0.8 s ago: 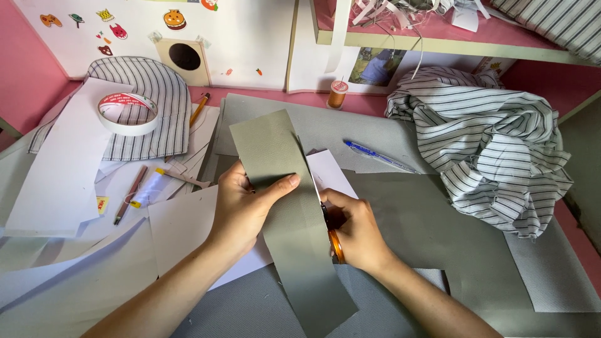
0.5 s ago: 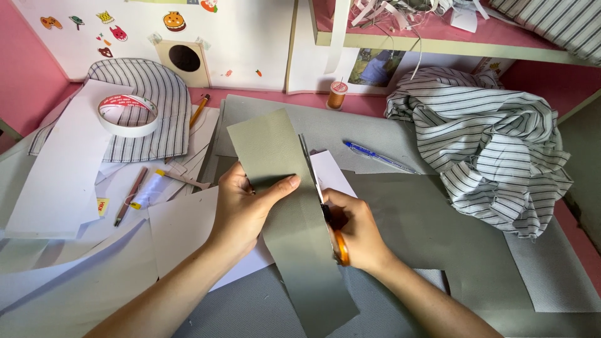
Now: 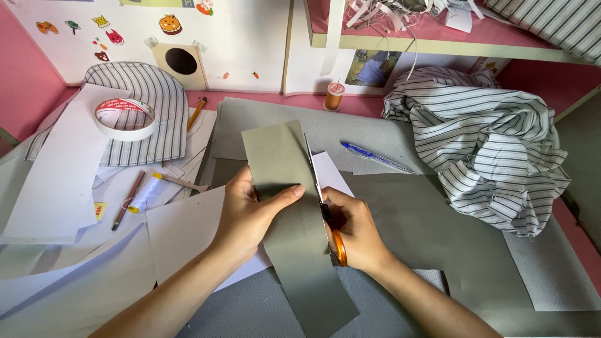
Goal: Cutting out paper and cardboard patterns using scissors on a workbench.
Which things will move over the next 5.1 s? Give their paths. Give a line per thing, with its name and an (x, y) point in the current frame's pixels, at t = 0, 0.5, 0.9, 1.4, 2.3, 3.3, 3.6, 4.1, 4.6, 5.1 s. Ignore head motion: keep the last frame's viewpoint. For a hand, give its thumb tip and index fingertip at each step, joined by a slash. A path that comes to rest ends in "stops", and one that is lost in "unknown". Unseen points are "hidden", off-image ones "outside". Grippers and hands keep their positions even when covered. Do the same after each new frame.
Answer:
grey-green paper strip: (295, 225) (294, 225) (295, 225) (283, 215) (289, 221) (290, 220) (290, 219) (298, 202) (264, 178) (269, 185)
orange-handled scissors: (324, 208) (323, 207) (323, 206) (319, 205) (318, 208) (317, 208) (318, 203) (341, 188) (328, 195) (315, 198)
left hand: (308, 188)/(289, 175) (310, 186)/(289, 175) (310, 186)/(290, 175) (289, 171)/(270, 158) (295, 175)/(276, 165) (295, 176)/(276, 166) (293, 174)/(275, 166) (311, 194)/(294, 172) (284, 177)/(264, 150) (280, 175)/(253, 142)
right hand: (310, 218)/(310, 217) (311, 219)/(313, 216) (318, 220)/(316, 213) (310, 221)/(306, 217) (316, 222)/(312, 216) (315, 228)/(312, 217) (316, 220)/(309, 214) (311, 211)/(318, 194) (314, 209)/(314, 209) (302, 231)/(300, 220)

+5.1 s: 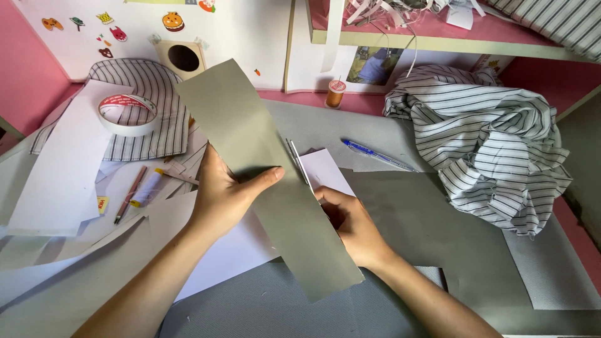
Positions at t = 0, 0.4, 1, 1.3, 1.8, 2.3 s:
orange-handled scissors: (315, 193) (320, 204) stops

